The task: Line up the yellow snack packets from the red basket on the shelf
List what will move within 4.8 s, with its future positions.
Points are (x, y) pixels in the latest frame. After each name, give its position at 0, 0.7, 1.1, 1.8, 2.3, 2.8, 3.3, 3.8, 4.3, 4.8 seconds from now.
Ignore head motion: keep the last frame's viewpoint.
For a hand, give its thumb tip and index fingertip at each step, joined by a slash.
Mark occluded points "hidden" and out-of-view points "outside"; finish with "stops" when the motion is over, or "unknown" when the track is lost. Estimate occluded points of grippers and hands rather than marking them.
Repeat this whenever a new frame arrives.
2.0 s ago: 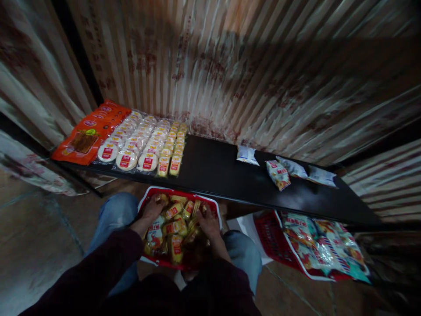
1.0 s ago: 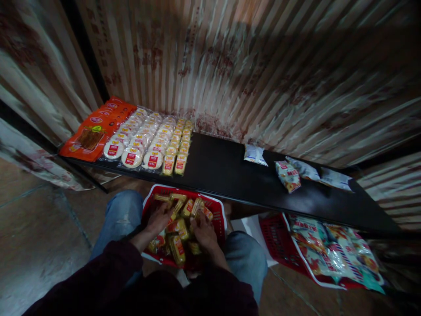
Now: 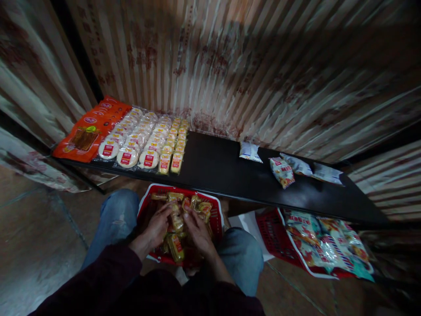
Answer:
yellow snack packet with red label: (176, 219) (179, 216) (188, 219) (187, 217) (210, 188) (215, 151) (206, 156) (201, 158) (209, 153) (208, 151)
left hand: (174, 206)/(176, 202) (174, 215)/(177, 208) (181, 222)/(183, 214) (186, 201)/(184, 203) (209, 181)/(208, 177) (209, 160)/(212, 151) (203, 167)/(205, 154) (197, 175)/(201, 161) (204, 167)/(206, 156) (208, 159)/(205, 153)
right hand: (185, 216)/(183, 208) (189, 220)/(185, 213) (194, 215)/(195, 205) (191, 226)/(192, 212) (212, 194)/(212, 186) (217, 153)/(219, 152) (207, 160)/(209, 158) (203, 162)/(204, 161) (210, 158)/(211, 155) (212, 158)/(209, 154)

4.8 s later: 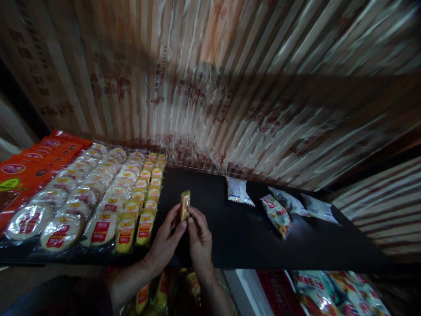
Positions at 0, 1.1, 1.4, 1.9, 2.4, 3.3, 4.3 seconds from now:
yellow snack packet with red label: (185, 205) (179, 206) (182, 205) (183, 206) (184, 206) (184, 181) (173, 166)
left hand: (185, 221)/(182, 206) (178, 217)/(176, 206) (177, 219)/(178, 209) (178, 223)/(181, 210) (179, 222)/(181, 209) (184, 189)/(188, 187) unknown
right hand: (190, 219)/(187, 210) (187, 221)/(183, 215) (185, 219)/(185, 210) (187, 218)/(187, 209) (185, 217)/(187, 210) (184, 191)/(187, 188) (177, 175)/(176, 174)

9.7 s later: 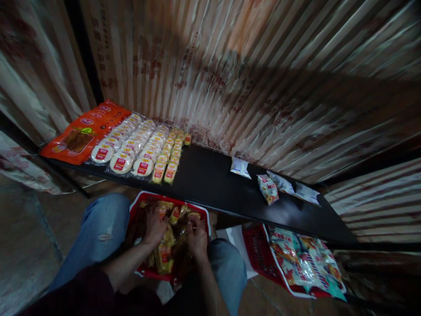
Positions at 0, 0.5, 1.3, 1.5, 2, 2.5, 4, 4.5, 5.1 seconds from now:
yellow snack packet with red label: (174, 214) (175, 216) (171, 222) (173, 223) (178, 218) (174, 225) (180, 221) (185, 221) (190, 222)
left hand: (164, 218)/(163, 207) (168, 211)/(168, 206) (170, 209)/(170, 211) (171, 209)/(170, 211) (173, 223)/(172, 219) (172, 223)/(169, 218) (175, 221)/(173, 222) (180, 224)/(179, 219) (185, 224)/(185, 219)
right hand: (190, 223)/(189, 218) (181, 220)/(180, 214) (175, 224)/(175, 214) (180, 221)/(173, 217) (179, 226)/(178, 220) (176, 229)/(176, 220) (180, 227)/(180, 217) (184, 226)/(185, 217) (193, 228)/(193, 216)

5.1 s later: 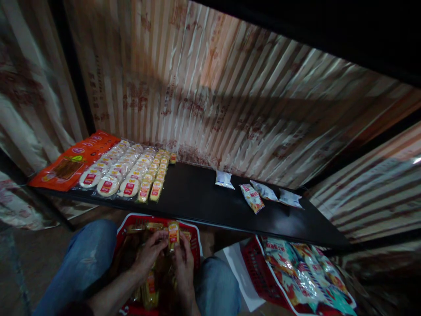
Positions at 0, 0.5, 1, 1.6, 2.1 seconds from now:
yellow snack packet with red label: (174, 236) (176, 224) (178, 202) (179, 193) (177, 186)
left hand: (169, 240)/(170, 236) (170, 227)/(173, 223) (178, 205)/(179, 204) (179, 195)/(180, 195) (176, 188)/(177, 187)
right hand: (178, 243)/(179, 232) (180, 233)/(182, 222) (181, 211)/(183, 203) (181, 202)/(184, 196) (182, 193)/(185, 189)

